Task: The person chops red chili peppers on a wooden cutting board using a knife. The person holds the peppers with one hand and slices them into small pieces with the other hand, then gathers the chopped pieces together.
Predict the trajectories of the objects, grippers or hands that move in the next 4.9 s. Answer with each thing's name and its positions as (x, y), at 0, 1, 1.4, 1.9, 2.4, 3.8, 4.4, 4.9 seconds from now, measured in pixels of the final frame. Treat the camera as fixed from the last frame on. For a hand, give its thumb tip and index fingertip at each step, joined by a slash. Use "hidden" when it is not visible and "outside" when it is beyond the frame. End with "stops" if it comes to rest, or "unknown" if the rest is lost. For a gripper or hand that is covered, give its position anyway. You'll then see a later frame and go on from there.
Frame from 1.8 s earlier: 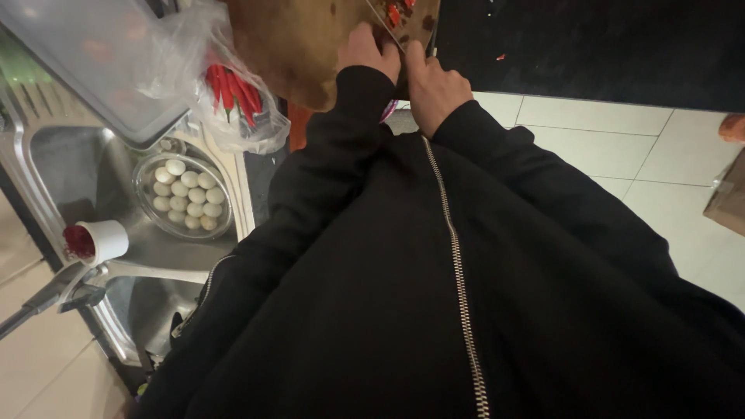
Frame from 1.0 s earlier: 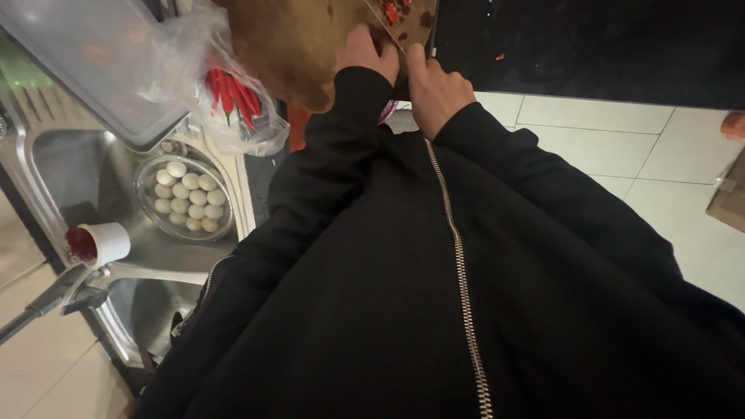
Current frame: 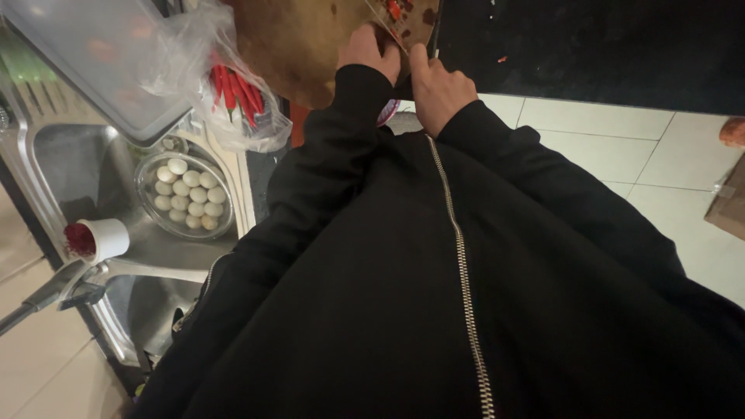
kitchen knife: (388, 26) (371, 5) (343, 24) (336, 26) (340, 25) (368, 16) (376, 13) (378, 18)
small bunch of red chili peppers: hidden hidden hidden hidden hidden (317, 61) (340, 51) (348, 43)
left hand: (388, 42)/(386, 45) (381, 97)/(377, 105) (349, 125)/(343, 129) (230, 85)/(234, 87) (245, 83)/(242, 81) (316, 66)/(310, 63) (353, 71)/(328, 53) (348, 60)/(345, 37)
right hand: (428, 79)/(422, 65) (415, 61)/(408, 41) (381, 57)/(381, 31) (367, 63)/(376, 32) (369, 63)/(377, 33) (392, 54)/(404, 38) stops

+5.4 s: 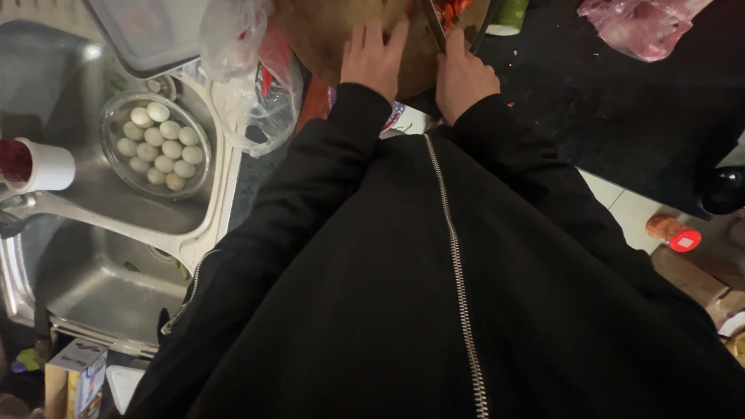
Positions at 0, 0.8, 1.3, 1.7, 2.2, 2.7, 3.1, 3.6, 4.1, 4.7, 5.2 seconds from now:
kitchen knife: (435, 26) (430, 23) (426, 13) (424, 13) (420, 8) (421, 8) (426, 17) (425, 8) (424, 7) (423, 7) (429, 10)
small bunch of red chili peppers: (403, 23) hidden hidden hidden hidden hidden hidden hidden (423, 31) stops
left hand: (379, 51)/(400, 21) (405, 60)/(417, 27) (412, 56)/(419, 30) (410, 55)/(418, 26) (415, 51)/(421, 27) (411, 54)/(418, 29) (413, 50)/(418, 27) (413, 51)/(419, 27) (412, 51)/(419, 24) (412, 48)/(418, 22) (412, 49)/(418, 17)
right hand: (439, 58)/(451, 50) (444, 72)/(449, 50) (430, 54)/(440, 29) (439, 64)/(445, 59) (431, 51)/(439, 39) (429, 55)/(437, 47) (439, 70)/(443, 55) (434, 62)/(439, 44) (434, 58)/(439, 44) (436, 56)/(441, 43) (439, 66)/(440, 34)

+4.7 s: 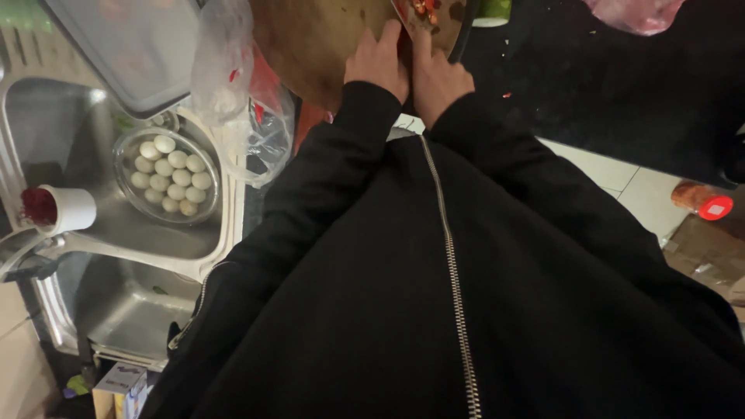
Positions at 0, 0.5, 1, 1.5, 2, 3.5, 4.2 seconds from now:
right hand: (421, 63)/(424, 49) (424, 72)/(422, 41) (433, 83)/(428, 67) (427, 75)/(426, 68) (426, 75)/(424, 66) (421, 63)/(418, 47) (424, 84)/(422, 72)

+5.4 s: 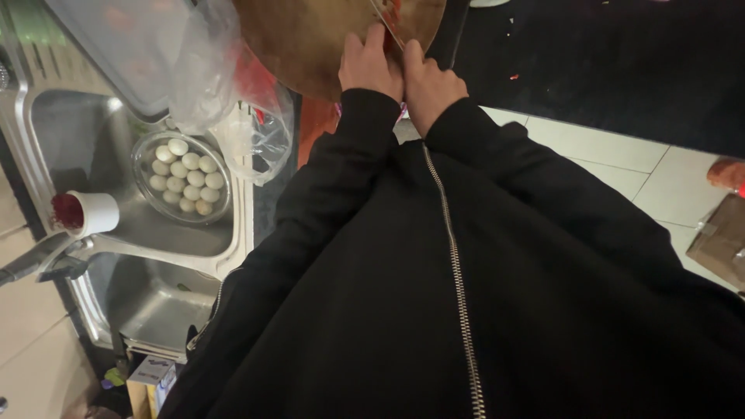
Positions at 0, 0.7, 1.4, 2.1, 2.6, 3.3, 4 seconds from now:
right hand: (412, 72)/(415, 63) (420, 79)/(416, 66) (411, 71)/(411, 64) (399, 62)/(405, 51) (409, 62)/(410, 44) (397, 57)/(401, 34) (399, 66)/(400, 40)

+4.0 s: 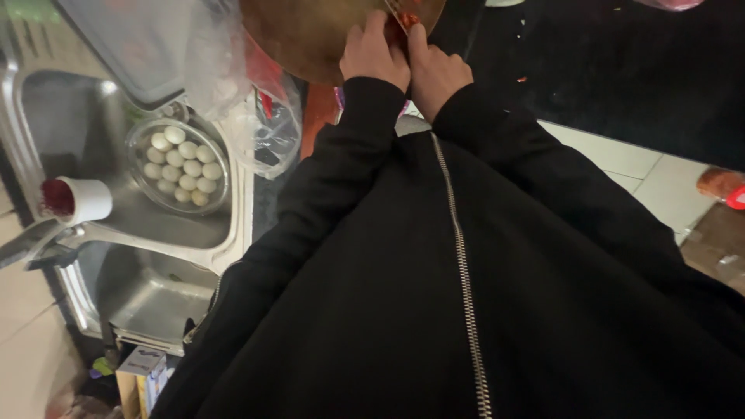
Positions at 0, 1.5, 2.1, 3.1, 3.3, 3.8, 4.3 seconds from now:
right hand: (412, 62)/(414, 36) (424, 68)/(420, 58) (412, 62)/(414, 51) (410, 63)/(411, 52) (412, 64)/(414, 54) (417, 51)/(419, 41) (418, 61)/(419, 54)

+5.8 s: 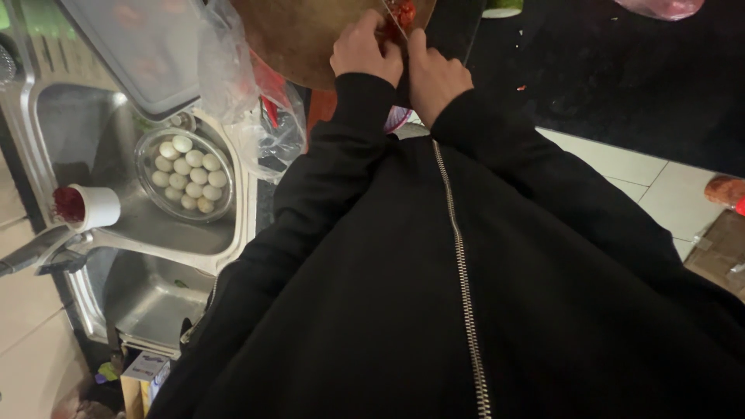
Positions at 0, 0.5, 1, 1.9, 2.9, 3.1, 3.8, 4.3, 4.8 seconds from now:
kitchen knife: (397, 20) (393, 22) (392, 26) (390, 22) (385, 26) (387, 20) outside (389, 1) (390, 3)
small bunch of red chili peppers: (383, 34) (383, 31) (381, 39) (380, 34) (375, 36) (378, 34) (379, 12) (380, 21) (377, 13)
left hand: (385, 40)/(384, 31) (383, 39)/(383, 32) (385, 44)/(384, 41) (381, 41)/(377, 40) (381, 41)/(373, 44) (384, 43)/(377, 46) (385, 16)/(380, 15) (388, 32)/(378, 18) (378, 25)/(365, 21)
right hand: (416, 66)/(416, 52) (406, 64)/(408, 48) (419, 74)/(415, 62) (411, 68)/(409, 55) (401, 70)/(402, 52) (406, 67)/(405, 53) (420, 48)/(417, 33) (413, 58)/(410, 39) (404, 51)/(410, 38)

